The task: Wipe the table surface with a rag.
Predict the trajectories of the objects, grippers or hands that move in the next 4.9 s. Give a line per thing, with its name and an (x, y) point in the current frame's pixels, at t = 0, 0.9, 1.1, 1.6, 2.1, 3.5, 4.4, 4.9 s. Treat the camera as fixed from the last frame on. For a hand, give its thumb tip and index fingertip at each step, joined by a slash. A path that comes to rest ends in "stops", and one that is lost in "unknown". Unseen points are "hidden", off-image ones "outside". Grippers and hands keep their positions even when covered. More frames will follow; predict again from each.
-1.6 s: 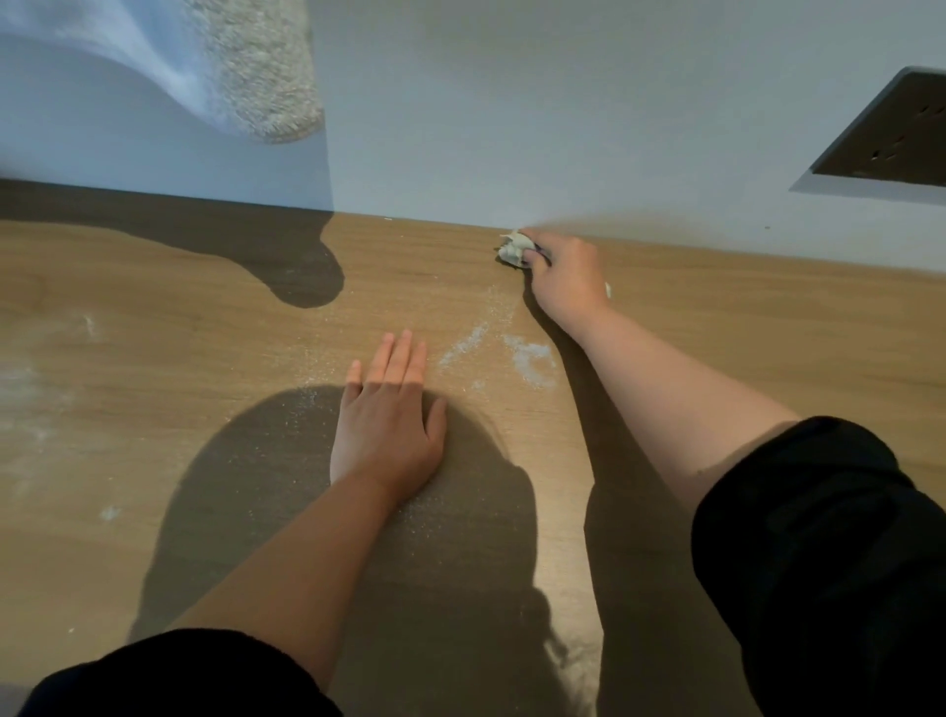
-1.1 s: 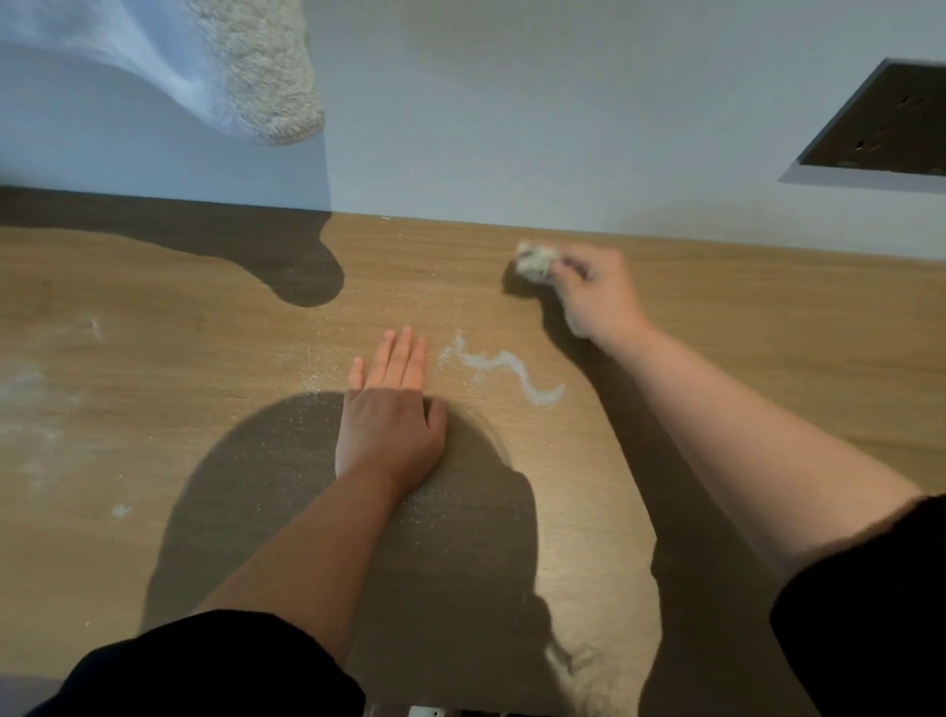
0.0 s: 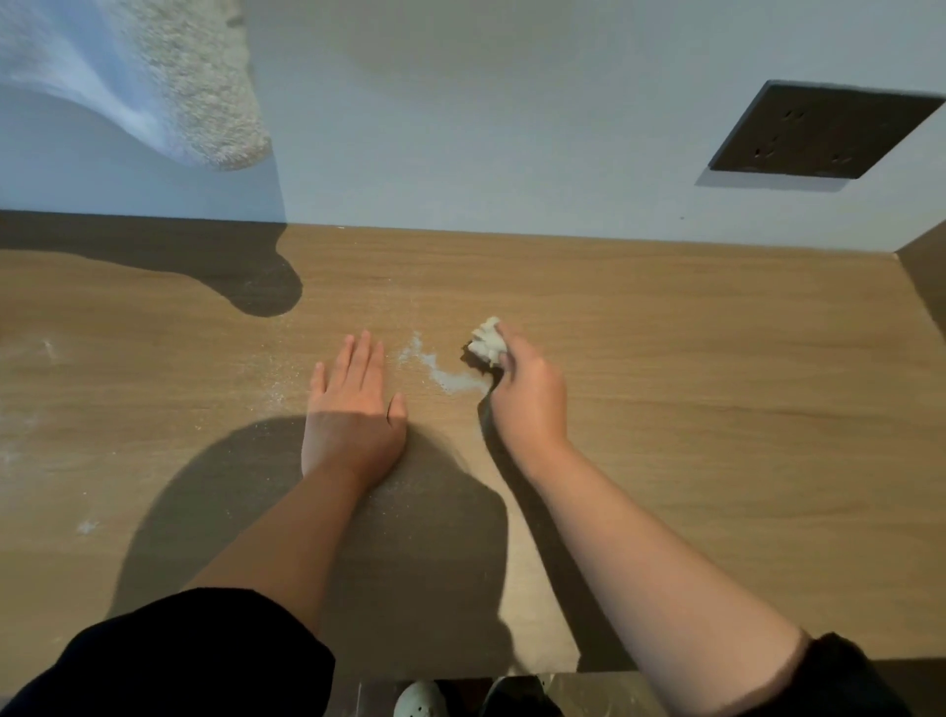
crumpled off-white rag: (488, 343) (571, 250) (484, 248) (435, 362) (481, 347) (527, 339) (431, 285) (417, 396)
left hand: (393, 384)/(372, 328) (396, 385)/(374, 330) (398, 383)/(376, 330) (390, 387)/(373, 328) (392, 387)/(373, 330) (345, 501)/(309, 440) stops
right hand: (515, 361)/(504, 316) (594, 257)/(579, 256) (508, 252)/(493, 245) (459, 351)/(433, 339) (505, 370)/(493, 329) (535, 354)/(543, 322) (444, 296)/(437, 266) (435, 397)/(409, 374)

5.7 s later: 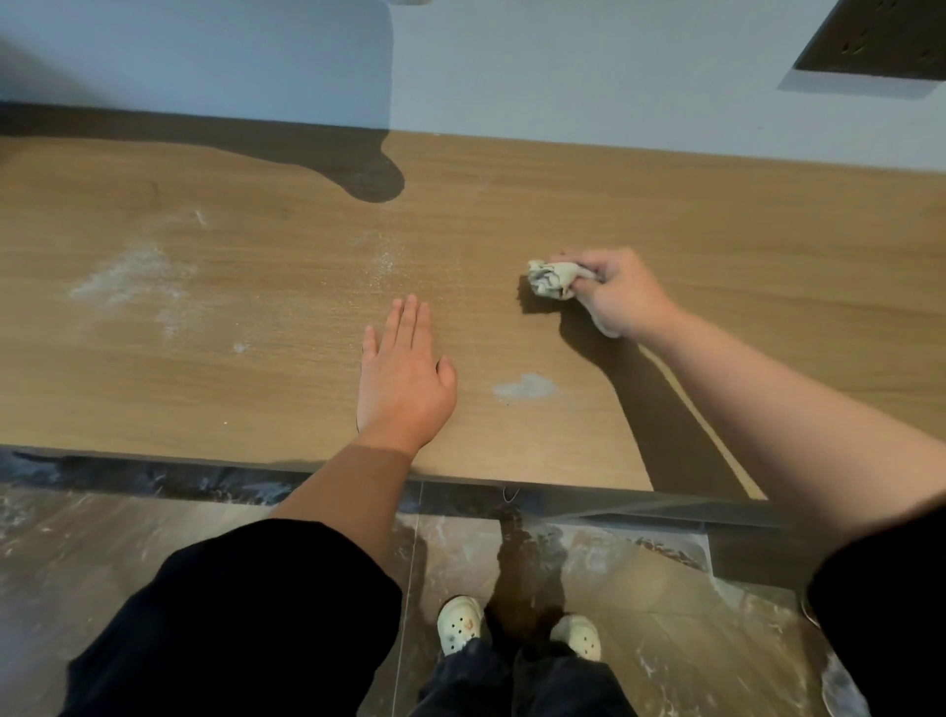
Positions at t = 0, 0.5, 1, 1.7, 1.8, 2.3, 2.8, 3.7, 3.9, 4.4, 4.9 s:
crumpled off-white rag: (557, 279) (596, 304) (608, 354) (514, 473) (528, 387) (505, 451) (550, 403) (646, 347) (627, 340) (602, 358) (522, 534)
left hand: (439, 348)/(416, 295) (435, 387)/(413, 329) (427, 388)/(414, 328) stops
right hand: (573, 285)/(550, 265) (607, 315)/(580, 294) (628, 407)/(636, 338) (538, 474)/(495, 449) (557, 395)/(519, 361) (545, 455)/(493, 423) (579, 444)/(563, 377) (659, 372)/(677, 317) (629, 363)/(637, 329) (626, 392)/(623, 337) (576, 560)/(527, 515)

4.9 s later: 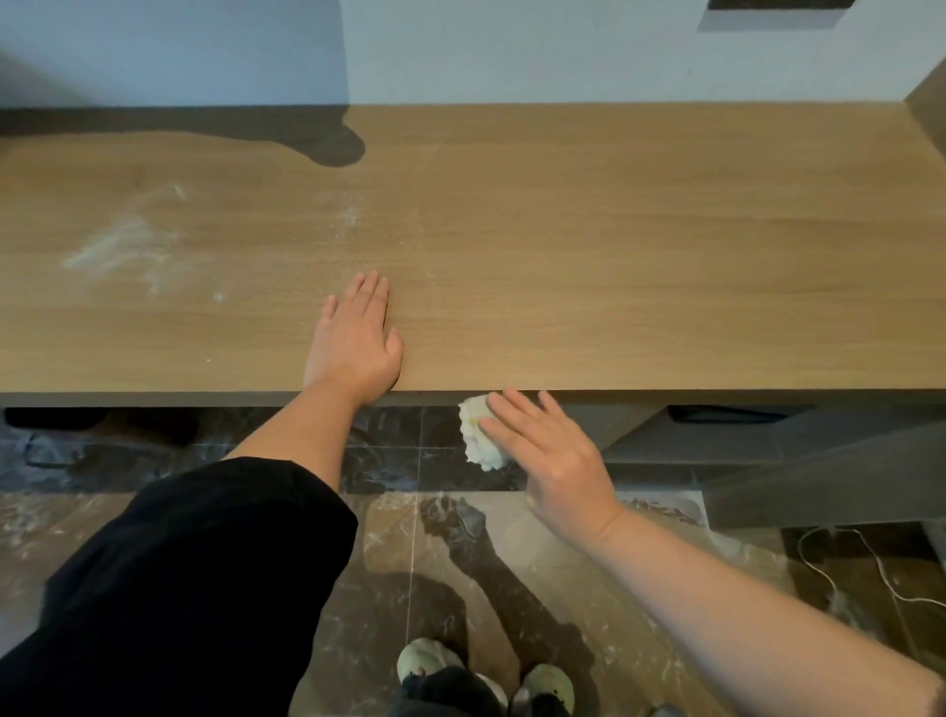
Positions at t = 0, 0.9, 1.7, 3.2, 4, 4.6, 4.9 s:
crumpled off-white rag: (482, 435) (441, 278) (495, 149) (333, 154) (377, 141) (391, 171) (398, 161)
left hand: (392, 320)/(379, 271) (347, 260)/(332, 216) (325, 211)/(309, 181) (324, 218)/(303, 176) stops
right hand: (532, 453)/(486, 417) (469, 294)/(453, 237) (509, 162)/(507, 140) (358, 161)/(330, 149) (410, 153)/(379, 125) (423, 178)/(389, 153) (424, 164)/(398, 149)

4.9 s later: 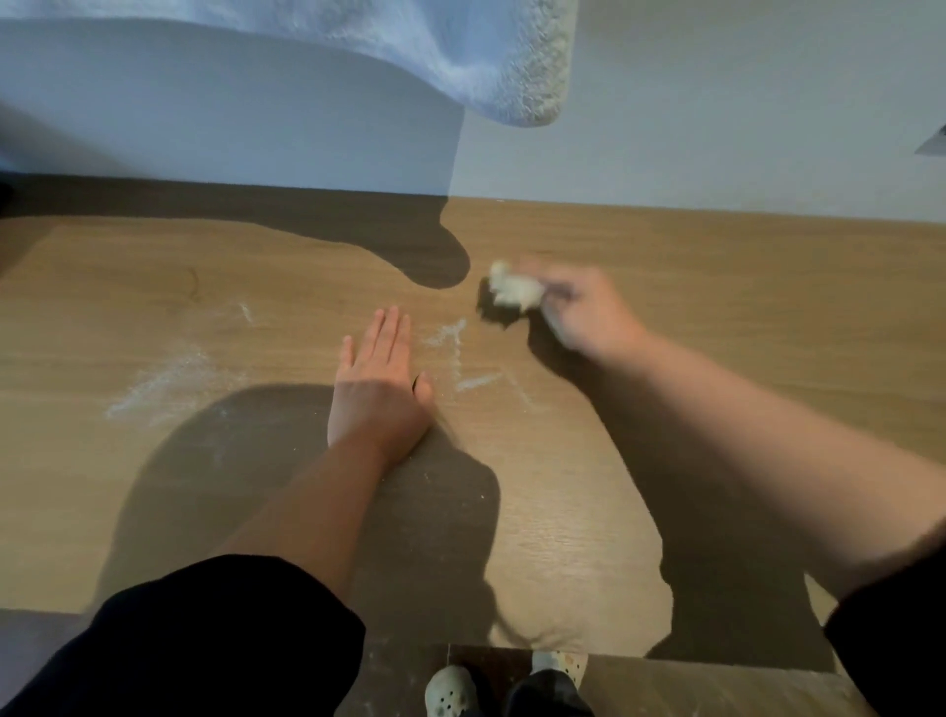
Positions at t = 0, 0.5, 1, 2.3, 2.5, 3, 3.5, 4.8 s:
crumpled off-white rag: (516, 290) (488, 361) (488, 371) (476, 280) (420, 317) (507, 303) (467, 386) (532, 430)
left hand: (419, 366)/(400, 309) (418, 363)/(398, 304) (419, 361)/(399, 304) (377, 404)/(351, 345) (377, 403)/(353, 343) (374, 401)/(353, 344) (374, 402)/(354, 346) (382, 469)/(369, 399)
right hand: (549, 299)/(516, 273) (529, 373)/(485, 332) (525, 399)/(507, 337) (500, 291)/(476, 254) (452, 319)/(412, 299) (528, 315)/(497, 292) (493, 390)/(462, 364) (565, 473)/(550, 406)

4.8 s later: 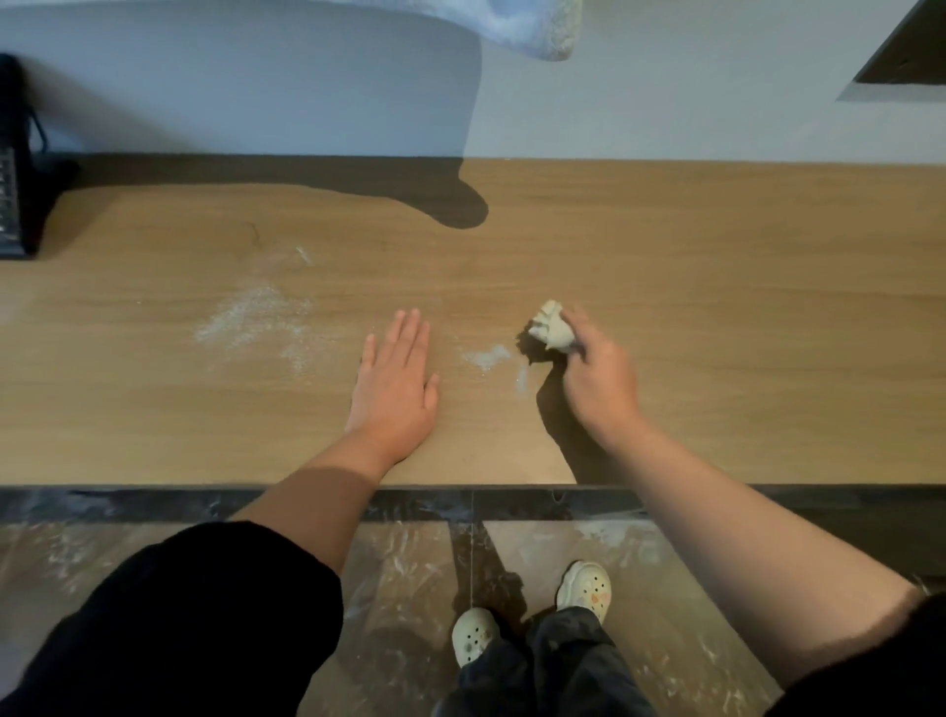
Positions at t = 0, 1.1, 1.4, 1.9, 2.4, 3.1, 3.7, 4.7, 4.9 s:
crumpled off-white rag: (553, 328) (603, 397) (516, 387) (506, 304) (499, 289) (442, 398) (464, 343) (475, 404) (447, 514)
left hand: (433, 366)/(419, 312) (383, 399)/(359, 347) (378, 396)/(356, 346) (375, 394)/(359, 344) (373, 399)/(362, 344) (369, 398)/(362, 343) stops
right hand: (582, 357)/(566, 309) (616, 446)/(633, 383) (526, 440)/(553, 376) (536, 326)/(511, 286) (522, 312)/(505, 270) (469, 391)/(431, 380) (498, 349)/(458, 320) (504, 415)/(472, 382) (494, 524)/(437, 497)

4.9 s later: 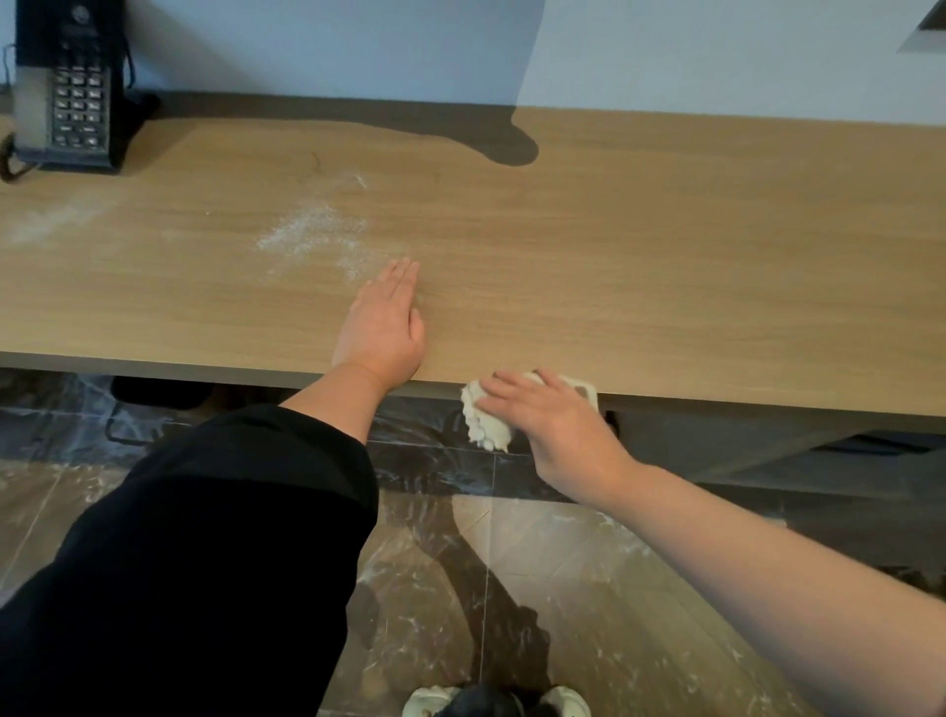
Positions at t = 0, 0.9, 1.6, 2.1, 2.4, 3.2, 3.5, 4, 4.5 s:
crumpled off-white rag: (489, 417) (568, 393) (505, 349) (530, 321) (534, 302) (539, 268) (478, 278) (489, 259) (392, 254)
left hand: (415, 301)/(412, 254) (412, 305)/(408, 258) (414, 305)/(412, 259) (413, 306)/(415, 264) (413, 305)/(413, 260) (428, 307)/(418, 256) (389, 304)/(379, 242) (268, 289)/(252, 239) (267, 299)/(269, 247)
right hand: (535, 432)/(481, 398) (551, 442)/(522, 418) (540, 363)/(499, 319) (561, 337)/(535, 291) (565, 327)/(543, 276) (528, 276)/(565, 240) (482, 285)/(490, 244) (493, 277)/(504, 250) (406, 277)/(408, 231)

